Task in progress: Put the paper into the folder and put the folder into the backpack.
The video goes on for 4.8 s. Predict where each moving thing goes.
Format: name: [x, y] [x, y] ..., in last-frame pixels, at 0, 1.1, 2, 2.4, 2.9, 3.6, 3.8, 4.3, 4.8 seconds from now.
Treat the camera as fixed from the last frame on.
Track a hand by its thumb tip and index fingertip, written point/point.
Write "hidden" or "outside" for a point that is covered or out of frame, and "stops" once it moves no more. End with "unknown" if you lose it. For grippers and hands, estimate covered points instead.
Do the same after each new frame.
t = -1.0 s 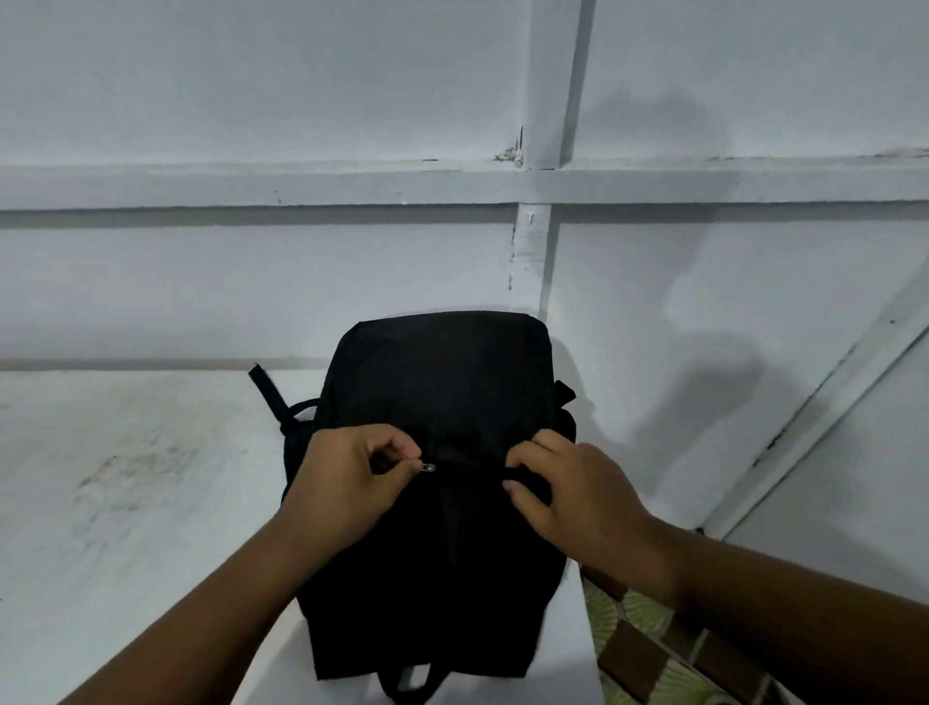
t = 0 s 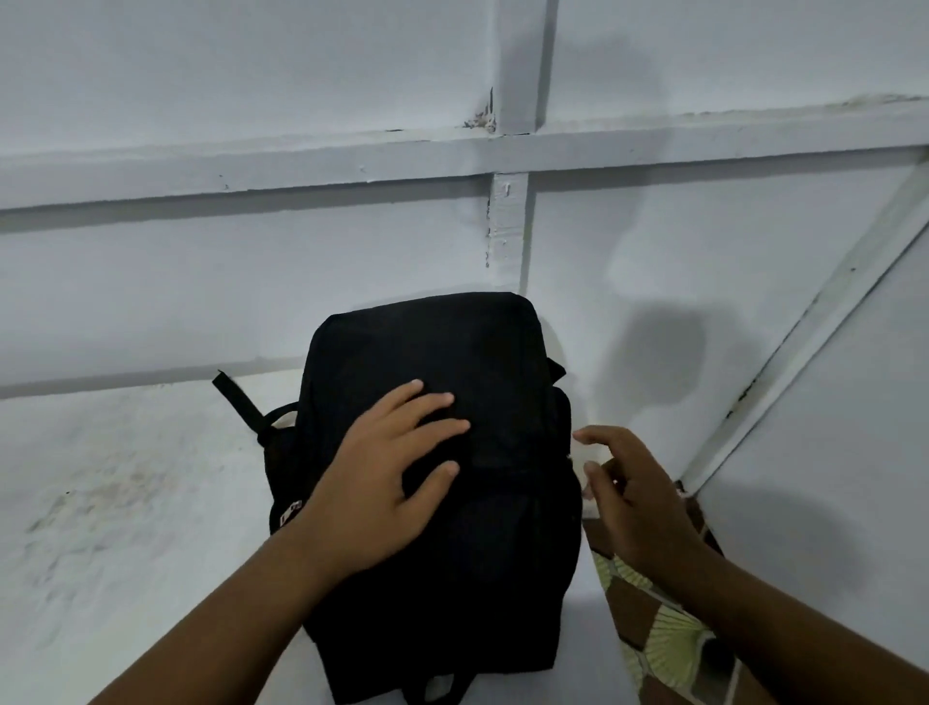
black backpack: [431, 487] [410, 469] [427, 485] [436, 492] [424, 490] [411, 481] [413, 483] [409, 484] [457, 492]
left hand: [455, 463]/[466, 424] [531, 469]/[545, 443] [527, 694]/[529, 639] [485, 664]/[491, 651] [249, 619]/[256, 622] [267, 482]/[270, 485] [274, 476]/[274, 483] [327, 457]/[348, 387] [353, 421]/[347, 369]
right hand: [588, 465]/[574, 437] [594, 583]/[597, 590] [554, 698]/[521, 647] [530, 624]/[509, 609] [545, 622]/[536, 626] [558, 620]/[544, 624] [556, 620]/[542, 622] [416, 661]/[427, 619] [650, 549]/[611, 523]

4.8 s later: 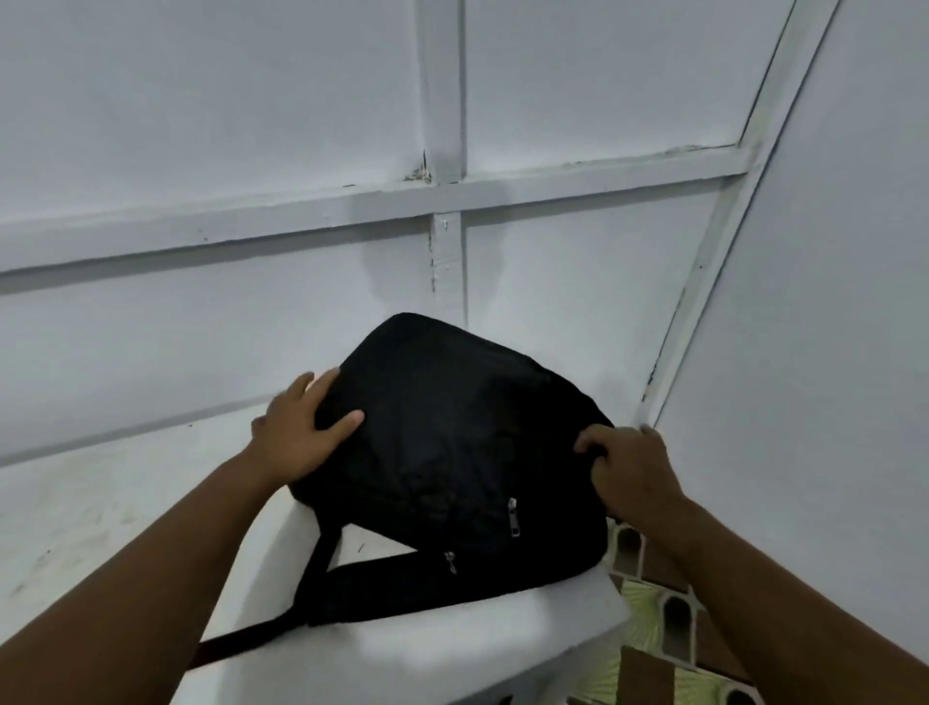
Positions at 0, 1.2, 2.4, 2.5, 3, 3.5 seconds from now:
black backpack: [453, 454] [498, 463] [282, 406] [190, 393] outside [15, 367]
left hand: [358, 413]/[342, 376] [412, 463]/[375, 455] [210, 516]/[163, 372] [124, 520]/[60, 373] outside outside
right hand: [601, 462]/[572, 452] [553, 440]/[554, 385] [366, 450]/[363, 329] [288, 454]/[267, 334] [117, 439]/[75, 357] [140, 431]/[114, 358]

